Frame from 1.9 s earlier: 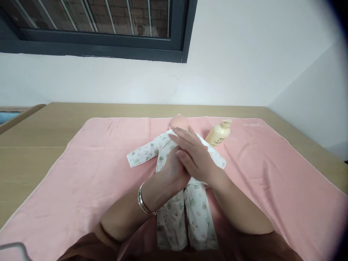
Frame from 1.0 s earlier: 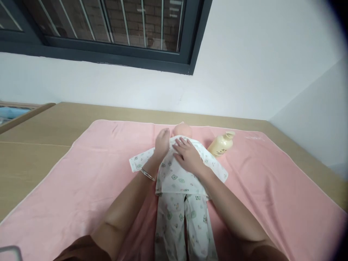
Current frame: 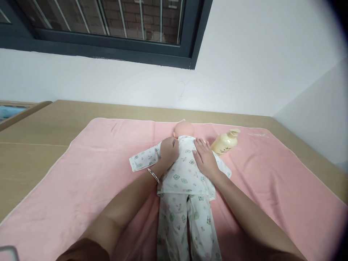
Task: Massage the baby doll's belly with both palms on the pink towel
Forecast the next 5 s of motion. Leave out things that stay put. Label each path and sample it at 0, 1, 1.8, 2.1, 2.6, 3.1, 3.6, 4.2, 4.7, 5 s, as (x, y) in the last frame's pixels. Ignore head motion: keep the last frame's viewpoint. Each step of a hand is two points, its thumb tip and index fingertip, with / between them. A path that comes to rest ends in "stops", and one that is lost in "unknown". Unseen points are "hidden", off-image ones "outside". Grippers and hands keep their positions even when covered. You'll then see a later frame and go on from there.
left hand: (175, 140)/(176, 146) (179, 143)/(179, 141) (181, 144)/(181, 139) (181, 145)/(182, 141) (180, 145)/(180, 139) (180, 145)/(180, 138) (181, 145)/(181, 144) stops
right hand: (194, 151)/(192, 140) (187, 148)/(192, 143) (189, 146)/(192, 145) (187, 144)/(190, 141) (187, 144)/(190, 142) (187, 149)/(189, 144) (186, 143)/(189, 142) (186, 146)/(187, 145) (187, 144)/(188, 142) (187, 145)/(187, 141)

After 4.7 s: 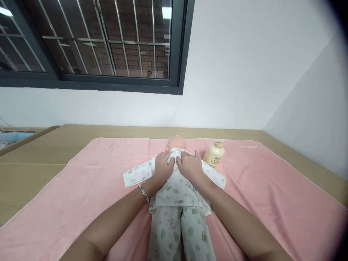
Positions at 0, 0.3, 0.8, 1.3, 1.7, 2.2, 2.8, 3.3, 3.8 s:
baby doll in white patterned pajamas: (178, 193) (178, 191) (179, 191) (180, 193) (181, 192) (180, 192) (181, 194) (181, 194) (188, 195)
left hand: (172, 157)/(174, 154) (173, 157)/(175, 154) (171, 156)/(172, 152) (174, 156)/(175, 151) (174, 156)/(176, 155) (174, 155)/(176, 154) (163, 153)/(169, 152) (167, 156)/(171, 154) (176, 130)/(192, 133)
right hand: (179, 156)/(181, 155) (179, 156)/(180, 154) (178, 156)/(182, 152) (180, 159)/(184, 156) (180, 155)/(182, 152) (179, 161)/(184, 156) (176, 160)/(179, 148) (173, 167)/(174, 153) (215, 151)/(214, 133)

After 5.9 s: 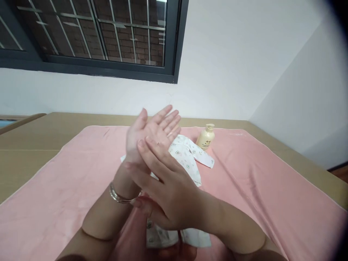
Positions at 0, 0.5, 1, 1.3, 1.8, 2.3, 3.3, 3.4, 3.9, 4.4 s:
baby doll in white patterned pajamas: (184, 163) (184, 163) (184, 163) (173, 171) stops
left hand: (147, 109)/(172, 104) (161, 113)/(184, 116) (164, 127)/(175, 122) (164, 133)/(167, 133) (164, 136)/(167, 140) (163, 138)/(167, 138) (170, 140)/(169, 142) (169, 141)/(170, 143) (170, 140)/(167, 140) (170, 141)/(168, 138)
right hand: (133, 201)/(125, 166) (178, 132)/(176, 111) (153, 153)/(147, 134) (173, 136)/(169, 134) (171, 140)/(166, 136) (171, 140)/(168, 136) (174, 143)/(177, 142) (175, 141)/(177, 139) (178, 141)/(176, 141) (176, 141)/(176, 143)

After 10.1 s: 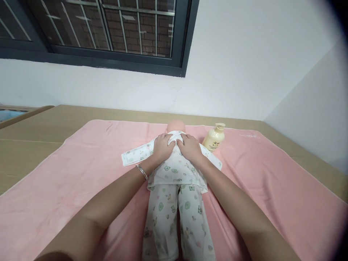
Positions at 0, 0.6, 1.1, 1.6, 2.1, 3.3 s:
left hand: (173, 141)/(174, 136) (173, 141)/(173, 135) (172, 139)/(170, 131) (171, 138)/(169, 132) (169, 139)/(167, 131) (170, 140)/(171, 136)
right hand: (179, 139)/(180, 138) (180, 141)/(180, 137) (176, 145)/(175, 136) (176, 145)/(176, 132) (173, 147)/(170, 138) (174, 147)/(170, 139)

